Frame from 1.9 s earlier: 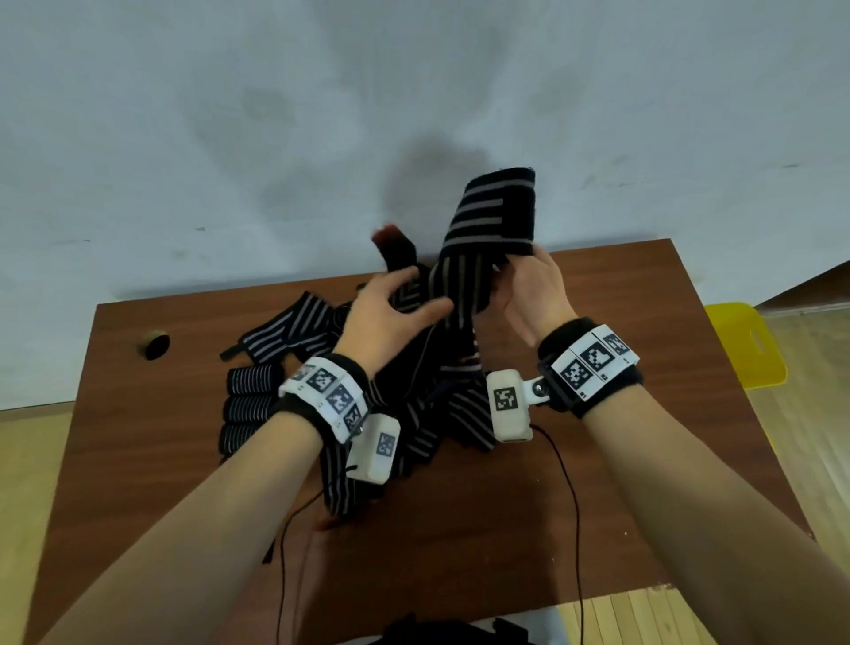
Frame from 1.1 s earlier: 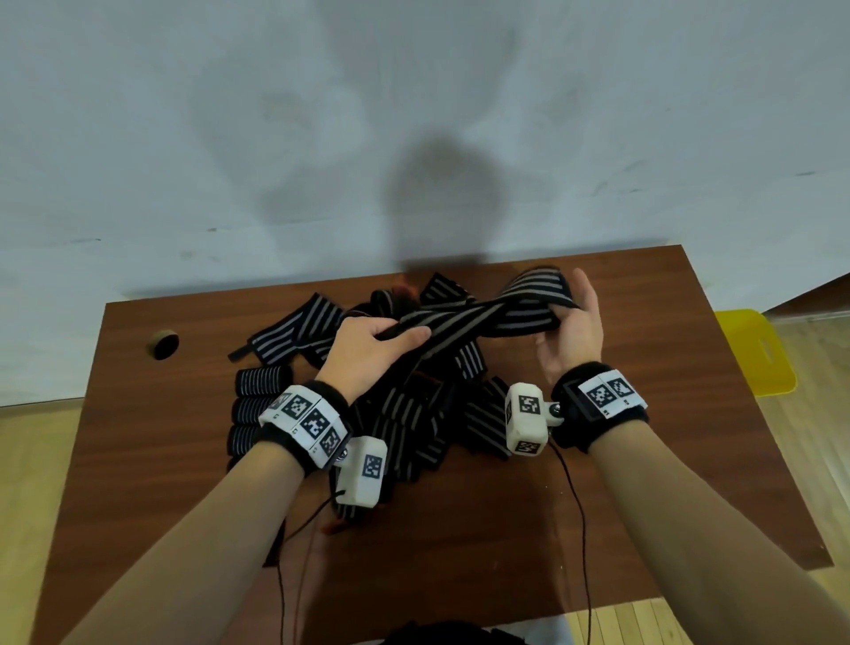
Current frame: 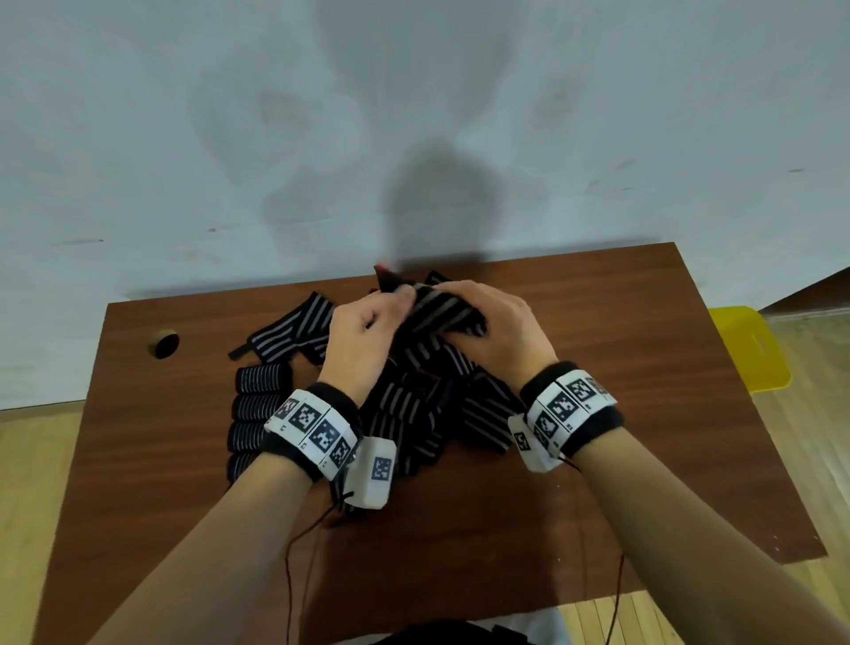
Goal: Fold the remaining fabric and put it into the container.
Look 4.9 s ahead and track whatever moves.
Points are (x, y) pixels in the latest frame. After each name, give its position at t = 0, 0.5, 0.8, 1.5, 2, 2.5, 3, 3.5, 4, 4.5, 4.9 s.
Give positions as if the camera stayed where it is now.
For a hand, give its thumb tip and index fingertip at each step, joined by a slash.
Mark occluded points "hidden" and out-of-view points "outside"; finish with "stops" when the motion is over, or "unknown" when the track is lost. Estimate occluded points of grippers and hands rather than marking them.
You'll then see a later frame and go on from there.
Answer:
black wrap with grey stripes: (436, 309) (447, 312) (514, 306) (444, 255) (454, 263) (508, 171) (500, 247) (461, 258) (440, 319) (444, 328) (436, 350)
left hand: (404, 283)/(418, 309) (425, 332)/(430, 323) (378, 291)/(374, 269) (390, 85)/(433, 92) (472, 72)/(472, 68) (504, 299)/(495, 266) (450, 354)/(472, 372) (392, 158)/(460, 201) (401, 193)/(442, 211) (382, 206)/(425, 228) (412, 236)/(439, 227)
right hand: (448, 323)/(439, 290) (456, 313)/(459, 325) (514, 279)/(518, 277) (464, 165)/(476, 115) (455, 143)/(464, 147) (555, 31)/(539, 4) (578, 56)/(564, 45) (463, 249)/(449, 218) (449, 261)/(489, 268) (473, 271)/(499, 295) (442, 253)/(459, 269)

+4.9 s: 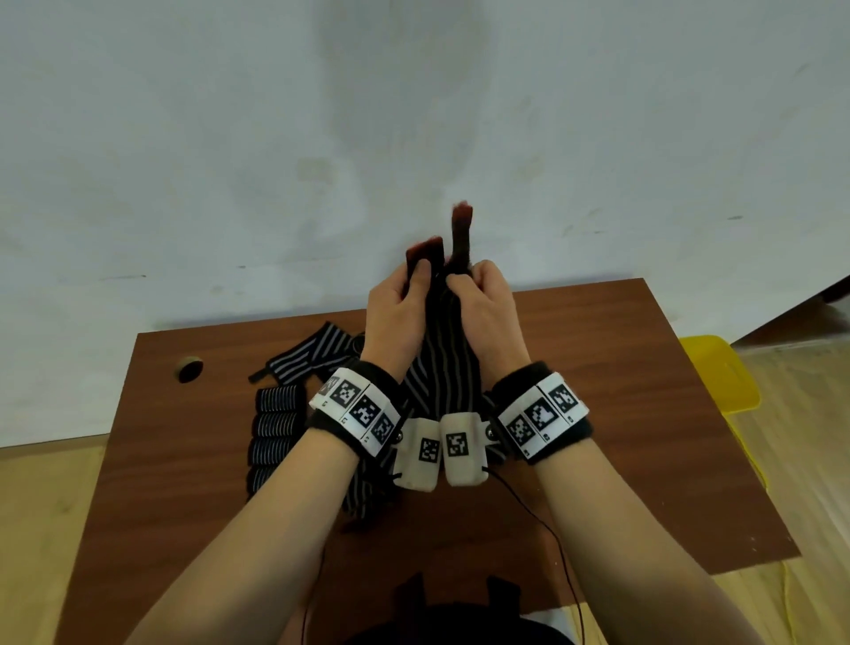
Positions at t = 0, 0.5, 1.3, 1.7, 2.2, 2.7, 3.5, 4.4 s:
black wrap with grey stripes: (445, 352) (447, 339) (442, 342) (443, 347) (441, 354) (439, 353) (439, 368) (465, 301)
left hand: (426, 265)/(447, 257) (386, 259)/(412, 269) (421, 273)/(437, 276) (417, 286)/(441, 296) (416, 296)/(447, 307) (411, 288)/(448, 304) (430, 309)/(449, 310) (446, 270)/(453, 275)
right hand: (449, 277)/(462, 289) (481, 297)/(487, 285) (471, 307)/(473, 313) (459, 314)/(475, 290) (455, 325)/(464, 309) (452, 327)/(460, 314) (448, 336)/(461, 318) (468, 314)/(454, 311)

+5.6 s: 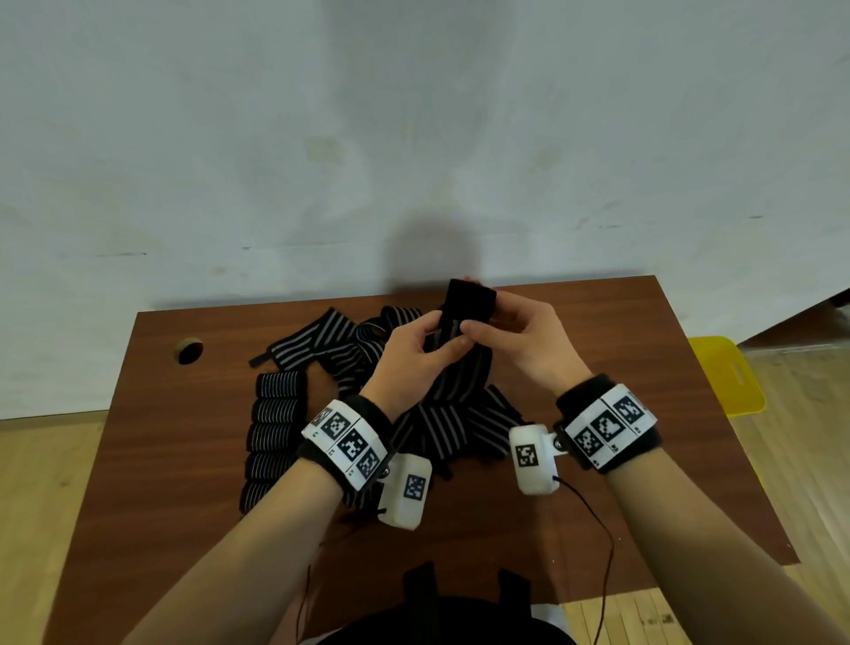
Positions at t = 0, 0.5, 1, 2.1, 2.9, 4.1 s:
black wrap with grey stripes: (462, 348) (453, 378) (450, 377) (456, 379) (460, 375) (455, 359)
left hand: (466, 337)/(469, 324) (442, 340)/(465, 339) (450, 342)/(462, 338) (469, 355)/(463, 340) (465, 325)/(461, 350) (452, 348)/(448, 322)
right hand: (469, 326)/(463, 304) (476, 349)/(460, 326) (462, 350)/(461, 318) (474, 374)/(468, 339) (468, 373)/(464, 350) (466, 363)/(467, 340)

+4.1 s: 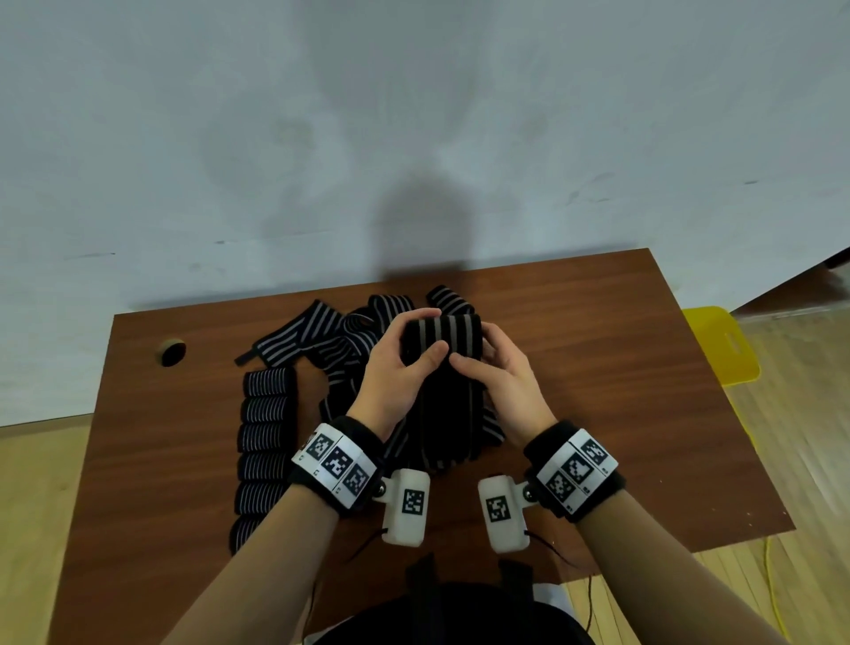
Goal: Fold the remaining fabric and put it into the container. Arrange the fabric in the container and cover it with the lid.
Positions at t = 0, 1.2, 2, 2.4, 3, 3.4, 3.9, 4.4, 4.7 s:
black wrap with grey stripes: (444, 352) (435, 362) (437, 373) (434, 379) (442, 370) (445, 370) (440, 369) (441, 375) (439, 381)
left hand: (440, 342)/(434, 314) (427, 344)/(419, 328) (432, 316)/(440, 348) (427, 350)/(432, 338) (429, 331)/(435, 337) (435, 344)/(439, 344) (435, 347)/(435, 345) (431, 340)/(426, 338) (437, 337)/(432, 340)
right hand: (454, 356)/(455, 331) (442, 343)/(442, 329) (449, 382)/(447, 345) (450, 353)/(444, 339) (443, 359)/(451, 331) (446, 365)/(455, 345) (446, 374)/(449, 338) (441, 339)/(446, 338) (436, 346)/(444, 341)

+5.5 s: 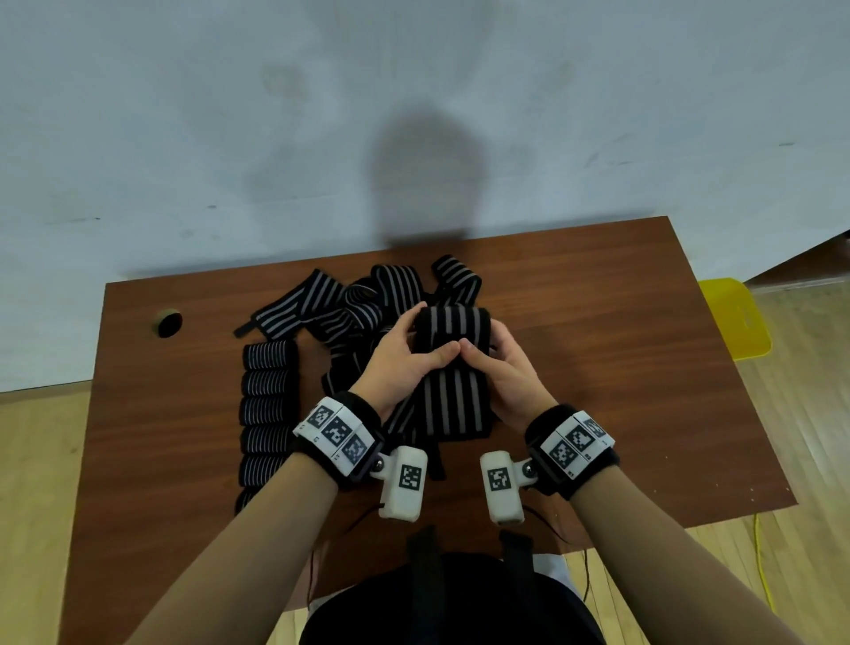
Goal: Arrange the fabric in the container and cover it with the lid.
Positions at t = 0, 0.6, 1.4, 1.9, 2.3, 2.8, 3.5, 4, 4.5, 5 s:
black wrap with grey stripes: (453, 343) (451, 374) (456, 373) (347, 386) (300, 384) (293, 364) (202, 363) (224, 358) (214, 359) (214, 359)
left hand: (458, 344)/(434, 313) (449, 347)/(454, 349) (454, 384)/(446, 369) (339, 392)/(332, 382) (284, 382)/(291, 374) (276, 362)/(275, 354) (181, 358)/(186, 359) (206, 357)/(187, 338) (288, 338)/(274, 310) (412, 377)/(398, 346)
right hand: (462, 348)/(460, 325) (480, 371)/(454, 341) (461, 394)/(465, 354) (353, 393)/(356, 370) (297, 384)/(319, 365) (307, 364)/(319, 349) (228, 389)/(219, 345) (243, 400)/(238, 357) (291, 359)/(302, 317) (442, 396)/(453, 358)

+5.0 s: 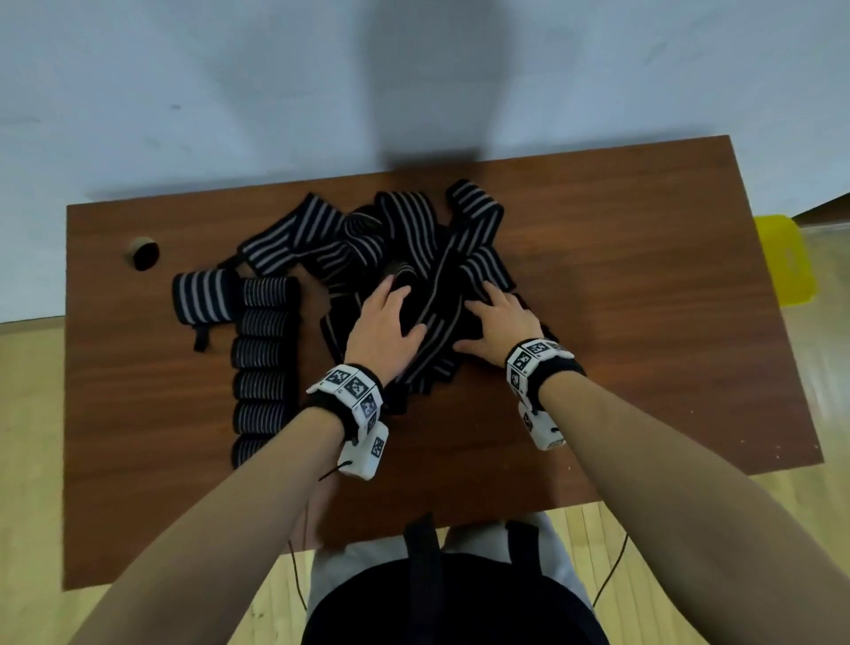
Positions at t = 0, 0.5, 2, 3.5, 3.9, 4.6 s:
black wrap with grey stripes: (405, 286) (438, 293) (498, 281) (420, 290) (484, 206) (454, 242)
left hand: (424, 321)/(408, 286) (460, 310)/(441, 309) (406, 293)/(426, 218) (236, 122)/(253, 119) (184, 119)/(185, 103) (274, 113)/(290, 117)
right hand: (456, 343)/(468, 300) (469, 339)/(473, 255) (517, 217)/(525, 195) (754, 2)/(717, 87) outside (676, 111)/(682, 60)

